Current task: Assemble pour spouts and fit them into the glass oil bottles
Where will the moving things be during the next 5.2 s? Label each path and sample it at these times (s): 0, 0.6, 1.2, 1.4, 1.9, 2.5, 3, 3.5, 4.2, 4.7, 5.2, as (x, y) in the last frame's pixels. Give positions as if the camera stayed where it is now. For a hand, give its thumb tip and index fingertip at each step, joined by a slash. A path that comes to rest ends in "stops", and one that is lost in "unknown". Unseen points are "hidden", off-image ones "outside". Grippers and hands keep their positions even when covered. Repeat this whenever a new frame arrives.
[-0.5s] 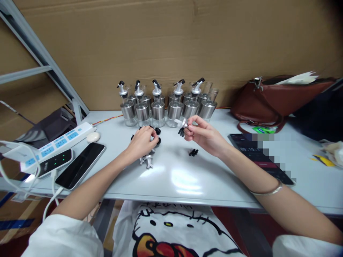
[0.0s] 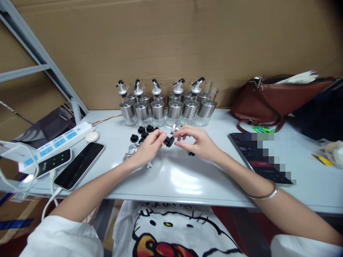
silver pour spout body: (174, 130) (178, 127) (184, 125) (181, 129) (177, 132) (175, 136) (175, 135) (174, 140) hidden hidden hidden
black round ribbed stopper: (169, 141) (174, 140) (163, 128) (165, 130) (168, 132) (168, 136) (168, 135) (169, 143) (173, 144) (173, 145) (170, 142)
left hand: (167, 133)/(165, 140) (176, 143)/(173, 136) (163, 130)/(162, 124) (166, 133)/(164, 127) (169, 137)/(166, 131) (169, 141)/(167, 136) (168, 138)/(166, 134) (174, 146)/(170, 141) (171, 145)/(169, 136) (173, 149)/(170, 136) (171, 148)/(166, 136)
right hand: (175, 143)/(173, 140) (179, 138)/(177, 138) (186, 129)/(184, 122) (185, 131)/(181, 128) (184, 135)/(178, 131) (179, 137)/(174, 135) (177, 136)/(171, 134) (172, 141)/(168, 140) (174, 140)/(168, 140) (173, 139)/(169, 140) (174, 147)/(168, 138)

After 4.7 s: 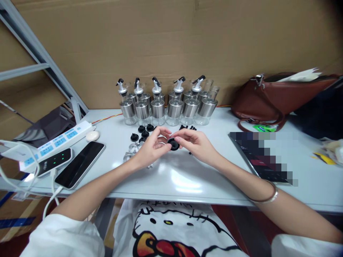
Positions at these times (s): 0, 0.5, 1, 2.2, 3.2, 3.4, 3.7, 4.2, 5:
silver pour spout body: hidden hidden hidden (173, 154) (175, 152) (174, 134) (173, 132) (170, 134) (177, 139)
black round ribbed stopper: (173, 144) (171, 141) (172, 141) (172, 150) (173, 147) (174, 140) (173, 137) (169, 139) (175, 147)
left hand: (174, 147)/(170, 135) (171, 147)/(166, 135) (172, 148)/(167, 134) (169, 157)/(168, 148) (171, 153)/(166, 143) (173, 146)/(173, 135) (174, 144)/(175, 131) (172, 144)/(175, 133) (177, 151)/(180, 143)
right hand: (174, 138)/(170, 139) (174, 146)/(169, 137) (175, 149)/(172, 141) (177, 158)/(177, 152) (177, 154)/(179, 148) (178, 145)/(175, 138) (177, 142)/(175, 135) (176, 140)/(172, 137) (197, 135)/(192, 136)

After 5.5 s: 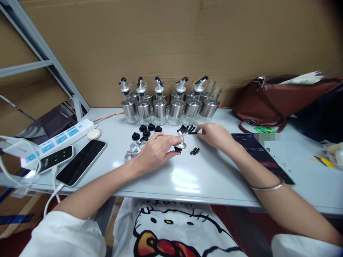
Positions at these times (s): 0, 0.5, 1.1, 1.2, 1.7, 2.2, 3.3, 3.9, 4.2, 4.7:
silver pour spout body: (181, 141) (182, 142) (179, 138) (179, 138) (174, 144) (172, 145) (171, 145) stops
black round ribbed stopper: (178, 149) (177, 146) (176, 147) (176, 148) (172, 148) (167, 149) (165, 150) stops
black spout flip lever: (193, 133) (193, 136) (183, 136) (184, 136) (185, 141) (183, 142) (178, 142) (178, 145) stops
left hand: (181, 152)/(182, 143) (178, 151)/(184, 147) (175, 149)/(182, 142) (174, 151)/(182, 143) (167, 154)/(177, 150) (175, 151)/(176, 144) (177, 150)/(179, 135) (173, 146)/(177, 138) stops
right hand: (199, 134)/(196, 132) (201, 135)/(196, 137) (184, 136)/(182, 136) (183, 136)/(180, 135) (182, 137)/(182, 133) (180, 137)/(179, 135) (179, 146)/(179, 139) (179, 154)/(181, 143) (178, 151)/(179, 142) (178, 153)/(178, 142)

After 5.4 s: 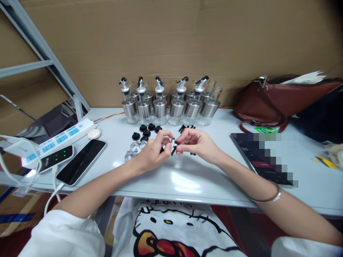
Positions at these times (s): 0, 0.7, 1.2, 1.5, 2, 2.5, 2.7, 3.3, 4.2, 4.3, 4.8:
right hand: (176, 149)/(181, 143) (180, 148)/(181, 143) (179, 149)/(180, 144) (178, 148)/(180, 143) (180, 155)/(179, 144) (177, 156)/(173, 145) (178, 154)/(172, 144) (177, 151)/(174, 141) (180, 150)/(177, 141) (179, 152)/(176, 142) (179, 151)/(174, 142)

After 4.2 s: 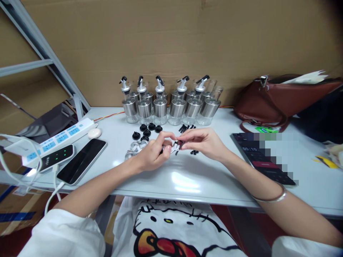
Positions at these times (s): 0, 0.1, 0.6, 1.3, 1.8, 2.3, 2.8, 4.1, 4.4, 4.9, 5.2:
black round ribbed stopper: (161, 151) hidden hidden hidden hidden hidden hidden (165, 150) (165, 151) (167, 148) (168, 142)
black spout flip lever: (178, 147) (179, 148) (179, 148) (179, 149) (179, 150) (177, 149) (177, 149) (179, 154) (180, 154) (185, 154) (183, 144)
left hand: (170, 147)/(174, 142) (170, 147)/(174, 142) (169, 146)/(174, 141) (170, 146)/(171, 144) (171, 147)/(172, 145) (168, 144)/(170, 144) (168, 145)/(170, 144) (173, 149)/(173, 144) (172, 149)/(174, 144) (177, 148)/(172, 152) (174, 144)/(168, 150)
right hand: (180, 150)/(177, 141) (180, 151)/(176, 142) (179, 150)/(174, 141) (179, 150)/(173, 141) (180, 155)/(174, 143) (177, 153)/(174, 141) (177, 154)/(173, 142) (173, 161)/(176, 152) (175, 164)/(179, 152) (182, 165)/(189, 148) (179, 151)/(181, 142)

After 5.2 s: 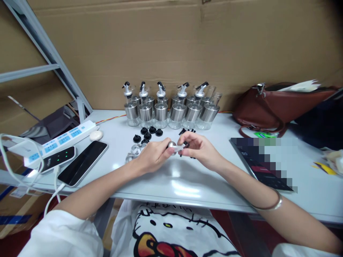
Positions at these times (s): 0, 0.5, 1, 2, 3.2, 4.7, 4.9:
silver pour spout body: (176, 147) (170, 143) (238, 78) (194, 100) (178, 110) (179, 118) (180, 118)
black round ribbed stopper: (168, 146) (201, 110) (228, 80) (190, 109) (177, 117) (178, 127) (178, 128)
black spout flip lever: (183, 148) (176, 142) (251, 74) hidden (181, 104) (182, 112) (183, 112)
glass oil bottle with steel sleeve: (210, 114) (210, 114) (210, 114) (187, 159) (174, 153) (175, 156) (175, 156)
left hand: (174, 148)/(169, 154) (171, 142)/(173, 142) (183, 174)/(190, 166) (194, 197)/(192, 151) (185, 167)/(182, 163) (185, 170)/(180, 165) (185, 171)/(180, 166)
right hand: (179, 155)/(181, 146) (170, 151)/(168, 144) (246, 72)/(241, 76) (194, 90)/(190, 100) (181, 108)/(173, 114) (181, 118)/(176, 120) (182, 119)/(175, 121)

